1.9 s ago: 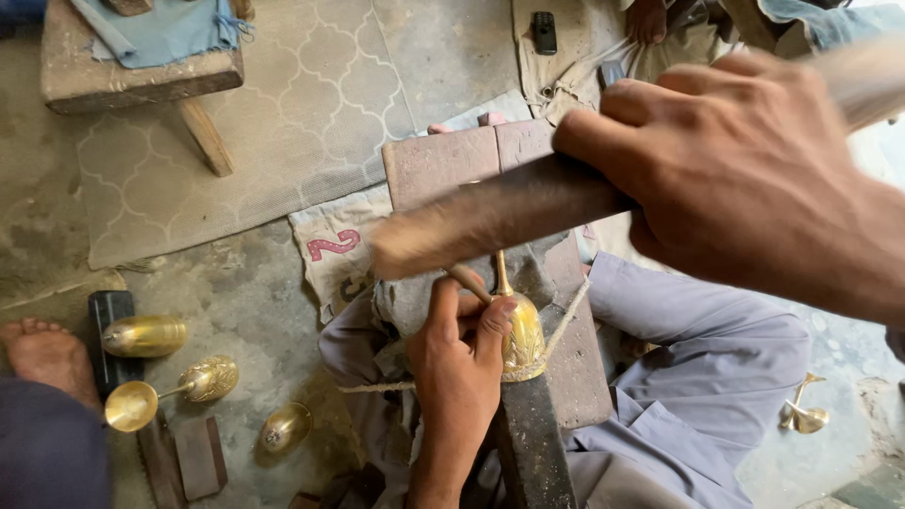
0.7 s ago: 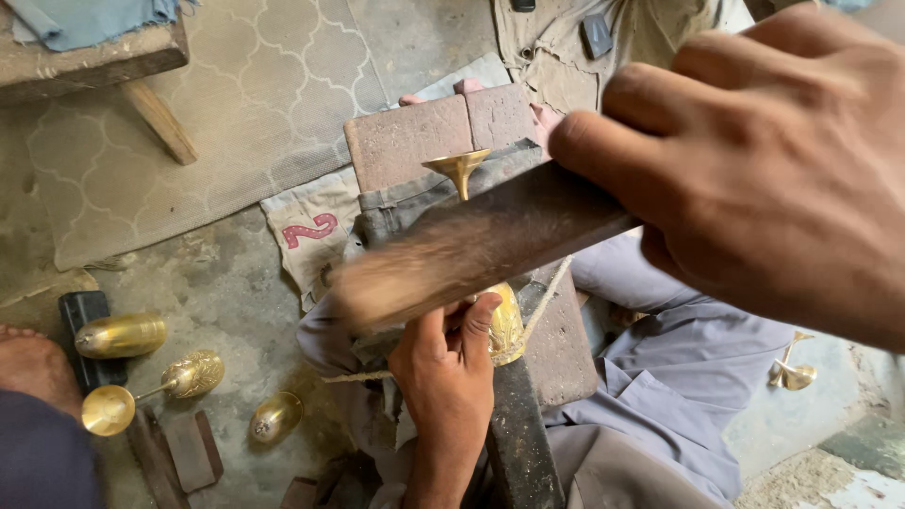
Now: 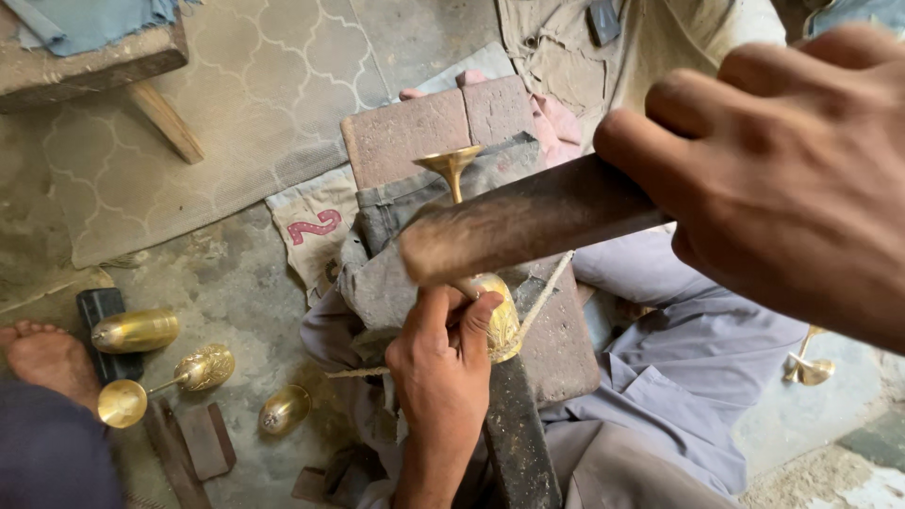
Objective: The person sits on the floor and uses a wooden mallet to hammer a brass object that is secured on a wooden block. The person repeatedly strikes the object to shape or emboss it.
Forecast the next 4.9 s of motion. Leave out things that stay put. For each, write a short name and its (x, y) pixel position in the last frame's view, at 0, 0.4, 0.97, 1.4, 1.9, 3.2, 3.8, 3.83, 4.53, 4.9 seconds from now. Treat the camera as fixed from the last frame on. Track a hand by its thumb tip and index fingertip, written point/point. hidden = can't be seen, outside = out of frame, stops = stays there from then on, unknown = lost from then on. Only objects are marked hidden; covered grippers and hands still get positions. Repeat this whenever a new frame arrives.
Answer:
flat wooden mallet stick: (658, 184) (677, 194) (734, 204) (681, 278) (627, 229) (735, 153) (800, 145) (789, 154) (708, 153) (561, 187)
small metal chisel punch: (468, 290) (484, 277) (536, 260) (403, 313) (421, 317) (491, 288) (493, 288) (497, 291) (497, 295) (452, 310)
left hand: (498, 290)/(465, 297) (514, 288)/(482, 273) (510, 298)/(517, 259) (437, 302)/(411, 283) (439, 310)/(418, 308) (507, 309)/(492, 268) (507, 311)/(496, 266) (507, 313)/(498, 268) (503, 311)/(497, 276) (482, 320)/(471, 319)
right hand: (655, 168)/(632, 135) (695, 196)/(673, 157) (704, 237)/(721, 197) (607, 339)/(622, 304) (615, 278)/(614, 193) (722, 181)/(670, 128) (759, 225)/(724, 169) (761, 227)/(725, 170) (708, 182)/(645, 141) (585, 181)/(523, 140)

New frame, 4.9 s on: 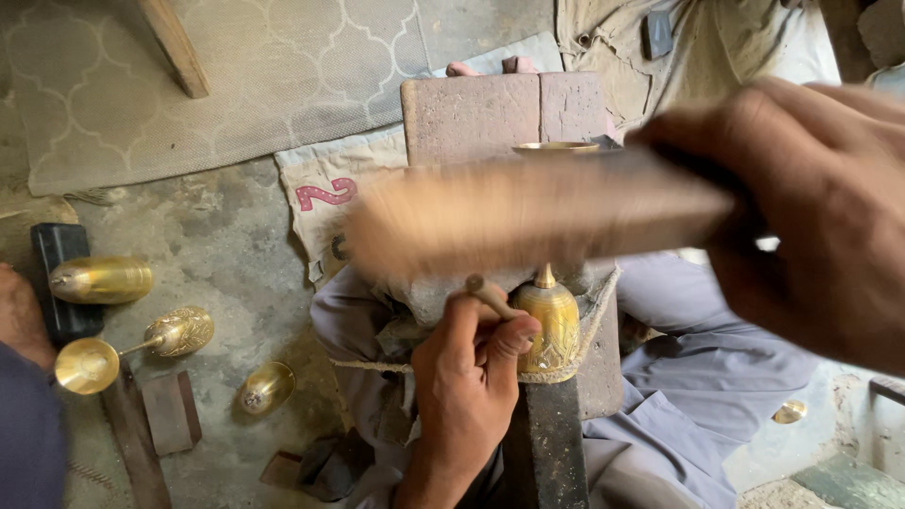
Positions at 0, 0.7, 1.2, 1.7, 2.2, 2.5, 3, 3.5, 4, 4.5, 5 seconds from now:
flat wooden mallet stick: (672, 198) (782, 218) (844, 301) (783, 340) (845, 253) (781, 290) (758, 284) (801, 293) (762, 258) (715, 246) (737, 152)
small metal chisel punch: (501, 307) (550, 304) (580, 314) (514, 289) (586, 249) (599, 267) (603, 274) (600, 286) (576, 284) (552, 276) (540, 251)
left hand: (538, 323)/(517, 319) (562, 339)/(555, 291) (548, 326)/(587, 286) (550, 302)/(551, 279) (601, 285)/(581, 230) (591, 284)/(599, 245) (585, 293)/(610, 257) (569, 297)/(615, 260) (561, 306)/(588, 267) (575, 288)/(544, 273) (574, 275)/(529, 272)
right hand: (698, 198)/(645, 140) (774, 253)/(794, 184) (756, 311)/(777, 284) (743, 340)/(760, 315) (749, 311)/(766, 299) (736, 301)/(771, 257) (735, 303)/(745, 269) (736, 312)/(749, 282) (721, 271)/(725, 241) (737, 258)/(718, 210) (713, 210)/(738, 171)

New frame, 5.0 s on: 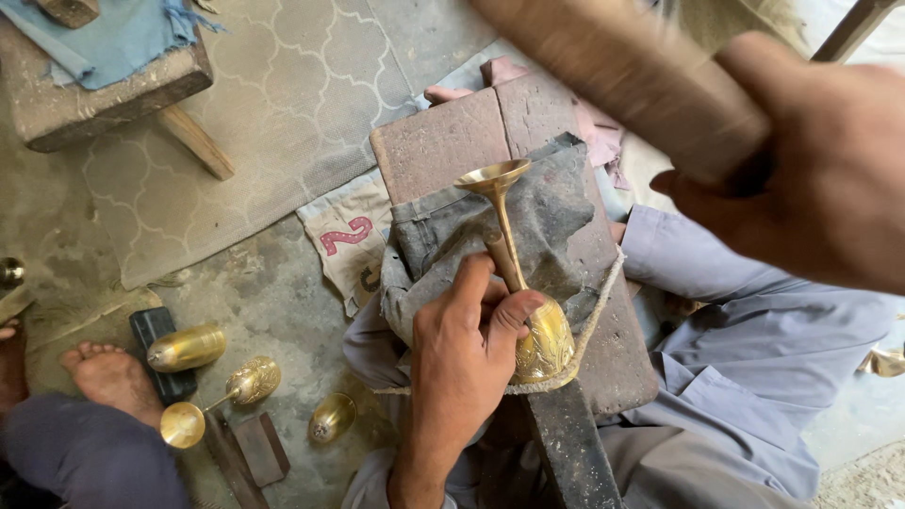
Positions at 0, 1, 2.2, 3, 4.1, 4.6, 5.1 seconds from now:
flat wooden mallet stick: (700, 120) (663, 186) (744, 254) (794, 284) (687, 266) (680, 255) (691, 267)
small metal chisel punch: (508, 273) (513, 278) (495, 291) (455, 370) (574, 325) (546, 336) (532, 382)
left hand: (541, 293)/(506, 293) (547, 298)/(510, 291) (511, 333)/(490, 323) (476, 381)/(447, 362) (598, 342)/(568, 324) (572, 341)/(538, 335) (564, 344)/(533, 338)
right hand: (689, 188)/(707, 139) (685, 197)/(683, 171) (747, 281)/(746, 245) (751, 319)/(769, 320) (711, 285)/(691, 210) (695, 267)/(643, 209) (711, 272)/(663, 210)

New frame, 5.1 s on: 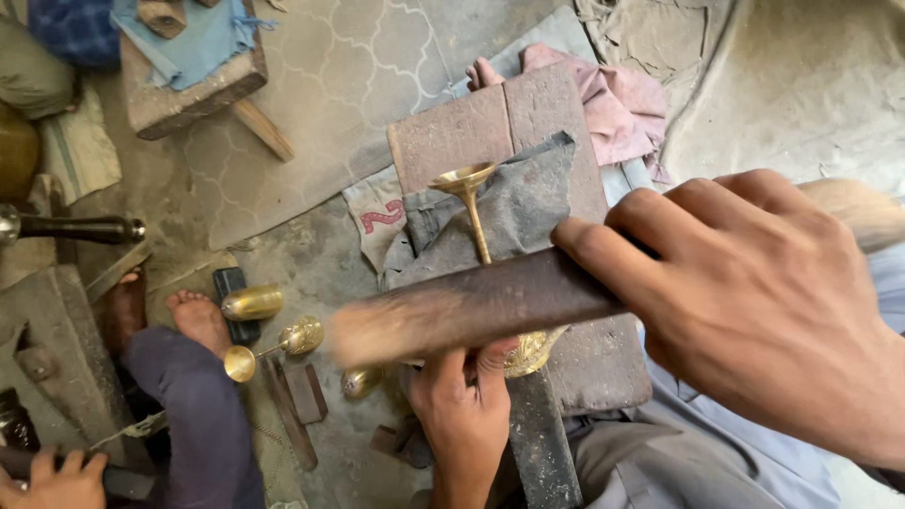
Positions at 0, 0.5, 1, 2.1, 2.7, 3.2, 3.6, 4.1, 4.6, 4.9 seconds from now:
flat wooden mallet stick: (615, 276) (746, 287) (797, 258) (587, 230) (637, 267) (729, 233) (654, 258) (599, 241) (582, 241) (583, 245)
small metal chisel punch: (474, 362) (512, 302) (529, 307) (498, 305) (492, 323) (531, 290) (525, 302) (509, 297) (496, 305) (486, 313)
left hand: (506, 333)/(485, 324) (529, 329)/(516, 291) (527, 328)/(528, 289) (524, 319)/(503, 315) (526, 316)/(507, 308) (542, 318)/(531, 286) (543, 313)/(531, 296) (533, 315)/(512, 306) (523, 321)/(502, 311) (519, 323)/(500, 317)
right hand: (643, 282)/(587, 220) (729, 307)/(751, 251) (727, 297)/(751, 257) (650, 251)/(618, 197) (656, 276)/(615, 228) (729, 276)/(746, 200) (694, 274)/(688, 213) (665, 255)/(636, 204) (654, 251)/(618, 203) (645, 243)/(615, 192)

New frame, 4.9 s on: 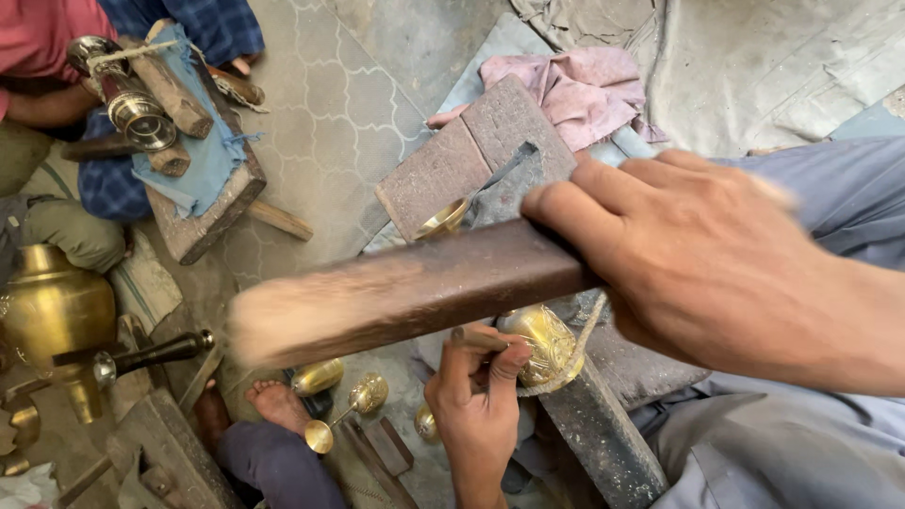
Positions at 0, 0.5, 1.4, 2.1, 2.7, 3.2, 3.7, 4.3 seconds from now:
flat wooden mallet stick: (537, 262) (670, 207) (540, 239) (609, 234) (543, 238) outside outside (903, 203)
small metal chisel punch: (486, 341) (508, 323) (490, 332) (502, 332) (491, 324) (437, 400) (456, 407) (515, 319)
left hand: (521, 341)/(503, 339) (533, 335)/(509, 306) (527, 336)/(510, 330) (529, 330)/(511, 323) (516, 339)/(498, 335) (452, 384)/(432, 376) (472, 406)/(449, 394) (547, 338)/(515, 308)
right hand: (599, 239)/(549, 200) (683, 239)/(656, 157) (603, 234)/(582, 212) (613, 242)/(620, 208) (620, 240)/(603, 208) (817, 242)/(841, 220) (856, 222)/(857, 237) (848, 232)/(896, 173)

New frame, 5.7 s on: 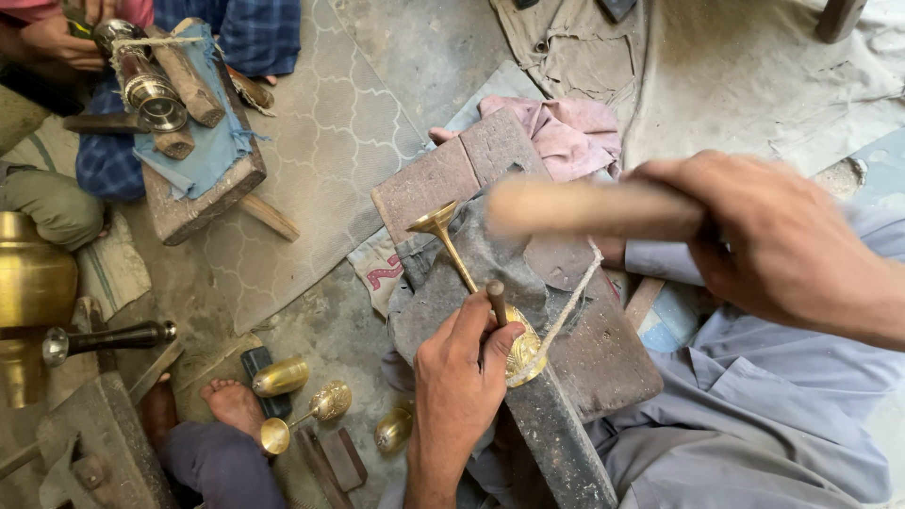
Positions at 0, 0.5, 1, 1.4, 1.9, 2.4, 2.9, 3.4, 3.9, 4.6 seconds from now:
flat wooden mallet stick: (672, 212) (698, 217) (611, 216) (675, 193) (697, 183) (621, 171) (633, 191) (653, 160) (650, 147) (671, 144)
small metal chisel punch: (499, 310) (483, 314) (485, 324) (472, 328) (490, 313) (488, 312) (486, 314) (483, 301) stops
left hand: (522, 326)/(498, 294) (512, 327)/(489, 306) (512, 331)/(490, 324) (494, 325)/(475, 318) (512, 325)/(489, 307) (516, 327)/(492, 325) (507, 322)/(484, 313) (508, 318)/(483, 300) stops
right hand: (697, 234)/(649, 172) (707, 228)/(666, 176) (633, 249)/(610, 184) (669, 200)/(641, 166) (697, 188)/(667, 150) (602, 224)/(603, 153) (633, 196)/(613, 176) (650, 186)/(628, 151) (658, 192)/(630, 150) (671, 198)/(637, 141)

